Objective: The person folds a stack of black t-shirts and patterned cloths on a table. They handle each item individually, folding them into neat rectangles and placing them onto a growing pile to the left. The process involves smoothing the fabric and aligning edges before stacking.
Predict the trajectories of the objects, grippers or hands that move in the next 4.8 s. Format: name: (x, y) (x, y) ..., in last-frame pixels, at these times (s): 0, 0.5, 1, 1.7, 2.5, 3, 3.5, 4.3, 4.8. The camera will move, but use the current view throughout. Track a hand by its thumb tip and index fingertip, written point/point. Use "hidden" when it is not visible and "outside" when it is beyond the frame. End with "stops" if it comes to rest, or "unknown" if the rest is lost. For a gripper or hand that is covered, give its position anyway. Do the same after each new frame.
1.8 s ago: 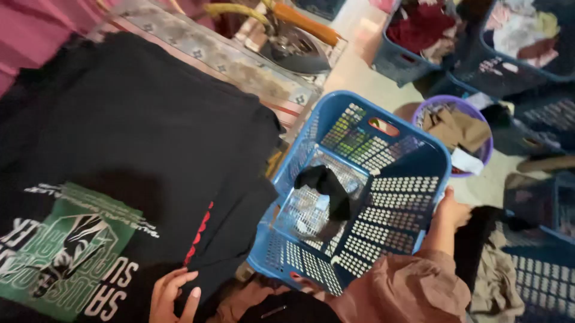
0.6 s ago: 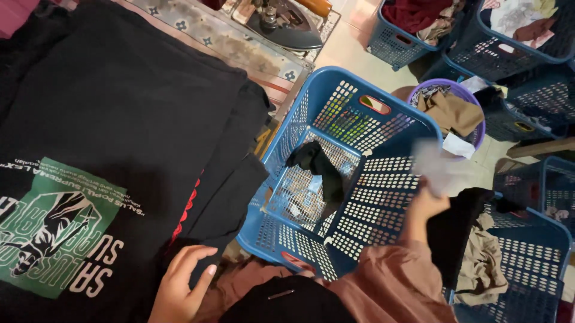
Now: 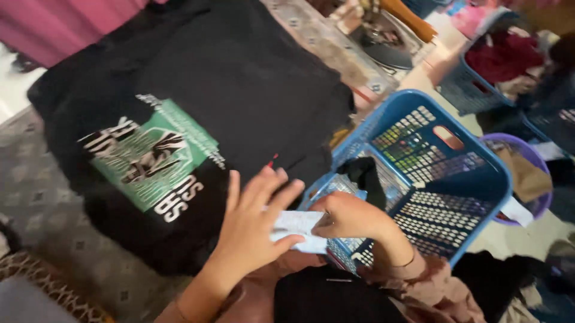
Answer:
white paper receipt: (299, 231) (238, 257) (217, 270) (218, 265) (221, 254) (263, 249) (277, 250) (356, 233) (380, 251)
left hand: (297, 228)/(285, 180) (224, 258)/(221, 263) (205, 275)/(201, 276) (208, 269)/(195, 279) (210, 261)/(199, 256) (251, 249)/(238, 248) (269, 249)/(257, 244) (289, 254)/(298, 250) (290, 257)/(298, 254)
right hand: (317, 232)/(311, 221) (251, 213)/(239, 198) (222, 216)/(210, 200) (220, 211)/(211, 195) (232, 204)/(229, 195) (323, 215)/(325, 200) (376, 269)/(397, 254) (369, 252)/(363, 253) (390, 266)/(389, 271)

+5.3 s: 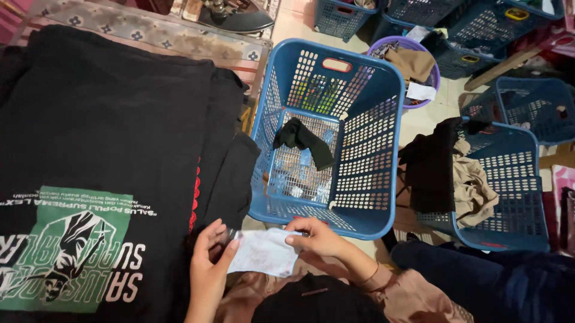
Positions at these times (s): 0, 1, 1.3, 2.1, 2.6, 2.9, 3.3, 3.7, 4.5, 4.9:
white paper receipt: (264, 252) (262, 251) (255, 258) (256, 261) (256, 249) (246, 257) (227, 277) (207, 313) outside outside
left hand: (234, 243)/(221, 223) (216, 238)/(220, 234) (218, 244)/(213, 238) (213, 246)/(213, 236) (203, 249)/(196, 237) (195, 261)/(189, 249) (179, 297)/(170, 290) outside outside outside
right hand: (288, 241)/(285, 240) (291, 237)/(290, 235) (286, 244)/(289, 243) (293, 235)/(295, 236) (296, 222)/(293, 219) (288, 220)/(285, 217) (271, 225)/(270, 221) (251, 232)/(251, 230) (205, 305)/(201, 302) outside

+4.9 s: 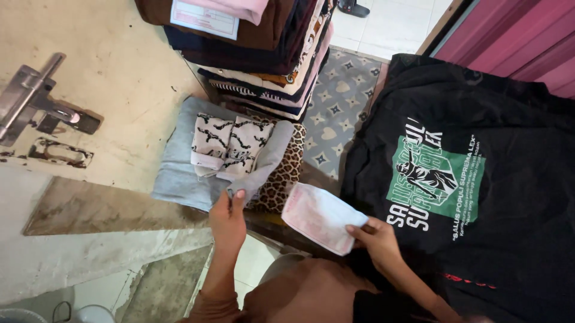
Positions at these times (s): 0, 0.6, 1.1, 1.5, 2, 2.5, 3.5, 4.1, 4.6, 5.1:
white paper receipt: (322, 218) (285, 194) (304, 187) stops
black t-shirt with green print: (481, 188) (481, 188) (481, 188) (481, 188) (444, 192) (460, 195) (446, 199) (476, 181) (451, 165) (470, 178)
folded grey cloth: (220, 160) (223, 159) (243, 160) stops
left hand: (242, 193)/(241, 193) (255, 201)/(251, 187) (302, 212)/(296, 191) (363, 213)/(367, 191) (335, 160)/(323, 161) (348, 228)/(326, 211) (354, 284)/(358, 274) (385, 206)/(374, 174) (375, 154)/(377, 142) (332, 196)/(325, 191)
right hand: (348, 229)/(347, 224) (303, 196)/(302, 195) (351, 229)/(349, 218) (419, 261)/(434, 241) outside outside outside outside outside outside

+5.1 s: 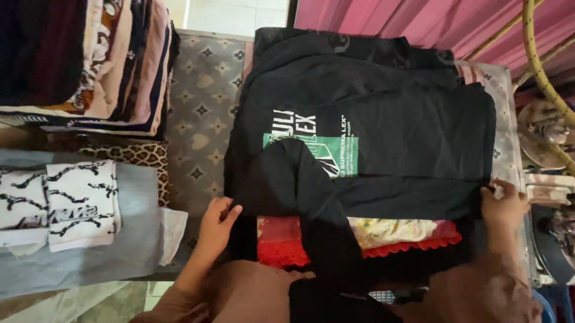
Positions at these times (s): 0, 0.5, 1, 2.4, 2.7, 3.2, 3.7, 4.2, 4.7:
black t-shirt with green print: (364, 148) (348, 143) (358, 151) (352, 148) (346, 148) (351, 152) (357, 140) (347, 143) (335, 150)
left hand: (238, 209)/(232, 205) (241, 202)/(232, 192) (238, 211)/(226, 214) (234, 212)/(227, 217) (233, 211)/(227, 214) (238, 214)/(232, 205) (241, 212)/(238, 201) (239, 115)/(233, 110) (252, 106)/(244, 86)
right hand: (487, 185)/(494, 185) (350, 262)/(361, 244) (485, 228)/(495, 207) (482, 167)/(476, 169) (509, 163)/(499, 159) (441, 161)/(442, 160) (294, 208)/(288, 178) (417, 103)/(414, 87) (424, 99)/(425, 83)

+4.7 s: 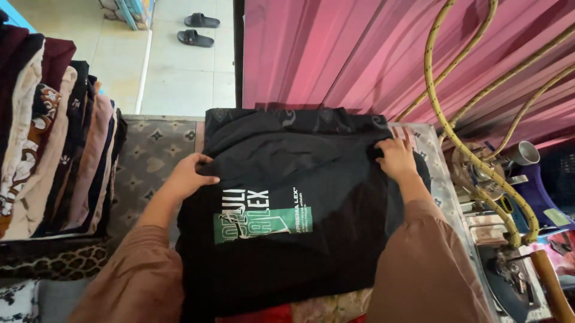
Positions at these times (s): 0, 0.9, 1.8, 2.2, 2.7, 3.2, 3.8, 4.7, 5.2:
black t-shirt with green print: (301, 215) (310, 230) (304, 228) (310, 220) (315, 215) (312, 213) (307, 210) (296, 212) (294, 221)
left hand: (216, 178)/(208, 158) (190, 213)/(203, 214) (180, 198)/(191, 196) (204, 200)/(197, 199) (197, 198)/(198, 188) (308, 230)/(313, 203) (305, 226)/(311, 199) (302, 227)/(308, 200) (327, 209)/(325, 190)
right hand: (379, 161)/(379, 147) (443, 202)/(436, 190) (412, 167)/(420, 164) (406, 151)/(405, 154) (424, 210)/(416, 200) (417, 169)/(417, 155) (424, 192)/(427, 186) (384, 205)/(403, 186) (361, 222)/(373, 223)

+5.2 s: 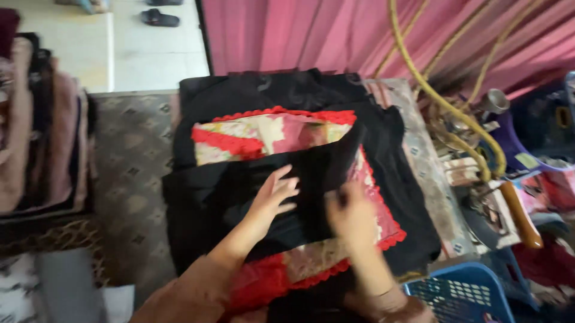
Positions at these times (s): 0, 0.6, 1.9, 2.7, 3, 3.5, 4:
black t-shirt with green print: (265, 202) (267, 207) (277, 215) (277, 229) (281, 218) (283, 208) (283, 208)
left hand: (293, 185)/(292, 168) (226, 178)/(222, 161) (221, 217)/(219, 206) (253, 158)/(246, 162) (245, 151)/(242, 146) (286, 242)/(279, 212) (286, 253)/(289, 226)
right hand: (329, 194)/(340, 192) (239, 271)/(228, 254) (339, 209)/(337, 209) (327, 184)/(334, 186) (336, 178)/(343, 181) (302, 237)/(306, 212) (417, 315)/(439, 316)

